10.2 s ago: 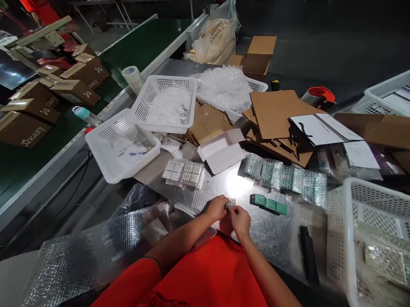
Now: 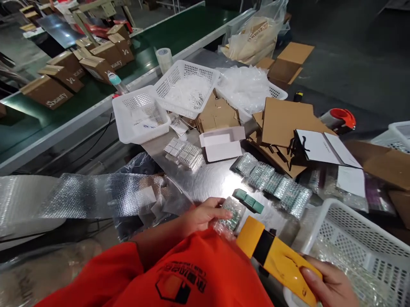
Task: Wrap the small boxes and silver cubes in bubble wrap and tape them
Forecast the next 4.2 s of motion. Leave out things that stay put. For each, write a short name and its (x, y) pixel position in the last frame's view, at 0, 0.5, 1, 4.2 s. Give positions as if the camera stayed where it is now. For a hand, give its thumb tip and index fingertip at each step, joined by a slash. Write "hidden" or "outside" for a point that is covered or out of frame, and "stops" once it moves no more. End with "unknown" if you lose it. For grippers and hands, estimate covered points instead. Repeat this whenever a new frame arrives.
small green box: (231, 216) (233, 220) (229, 215) (247, 213)
small bubble wrap piece: (229, 218) (230, 222) (228, 217) (246, 214)
yellow tape dispenser: hidden (270, 252) (266, 252) (349, 231)
left hand: (233, 215)/(234, 206) (233, 215)/(237, 218) (242, 214)/(240, 216) (266, 214)/(257, 197)

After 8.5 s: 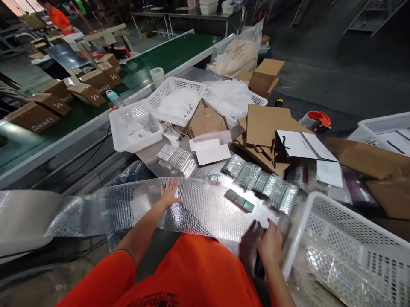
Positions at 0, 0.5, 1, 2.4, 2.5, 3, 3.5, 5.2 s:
long bubble wrap strip: (163, 205) (165, 199) (168, 196) stops
black utility knife: (259, 263) (259, 263) (259, 263) (264, 238) (265, 238) (233, 219) (195, 199) hidden
small green box: (240, 201) (241, 195) (240, 197) (259, 207) stops
small green box: (231, 195) (232, 193) (231, 195) (252, 199) stops
left hand: (180, 200)/(178, 181) (173, 195)/(175, 178) (173, 196)/(175, 178) (190, 203)/(186, 187) (191, 206)/(188, 188) (188, 205)/(189, 188) (190, 208)/(191, 188) (187, 206)/(190, 186)
right hand: (265, 226)/(267, 217) (242, 201)/(229, 189) (240, 201)/(232, 190) (265, 249)/(268, 245) (265, 248)/(267, 245) (237, 229)/(236, 218) (198, 204)/(195, 198) unknown

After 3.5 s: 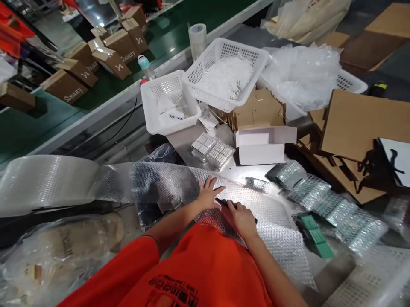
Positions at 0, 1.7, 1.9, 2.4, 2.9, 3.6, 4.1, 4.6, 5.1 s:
black utility knife: (236, 210) hidden (314, 284) (316, 291) (317, 298) stops
small green box: (323, 250) (323, 250) (323, 250) (344, 269) (272, 236) (274, 245) (272, 246) (270, 246) (268, 246)
left hand: (221, 210)/(224, 188) (218, 207)/(223, 186) (230, 222)/(242, 207) (234, 231)/(245, 224) (238, 233)/(247, 228) (236, 232)/(248, 228) stops

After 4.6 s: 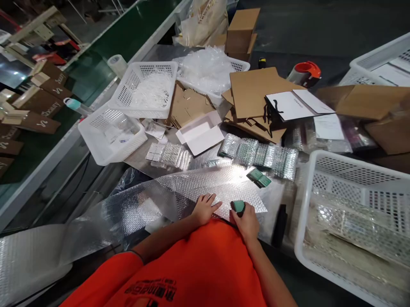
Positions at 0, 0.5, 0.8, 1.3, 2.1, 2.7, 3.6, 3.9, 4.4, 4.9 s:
black utility knife: (279, 225) (279, 225) (279, 225) (279, 225) (284, 218) (273, 222) (273, 222) (276, 218) (274, 220) (237, 199)
left hand: (214, 212)/(221, 203) (213, 212)/(221, 203) (213, 212)/(221, 203) (213, 212)/(221, 203) (213, 210)/(219, 201) (213, 211)/(219, 201) (212, 212)/(219, 202) (211, 208)/(218, 200) (207, 204)/(209, 195) (210, 204)/(210, 192)
right hand: (234, 209)/(241, 203) (237, 211)/(237, 200) (236, 213)/(237, 201) (236, 212)/(238, 200) (273, 220)/(284, 212) (261, 213)/(272, 207) (233, 206)/(241, 197) (266, 217)/(280, 213) (277, 222)/(283, 217) (252, 201)/(244, 193)

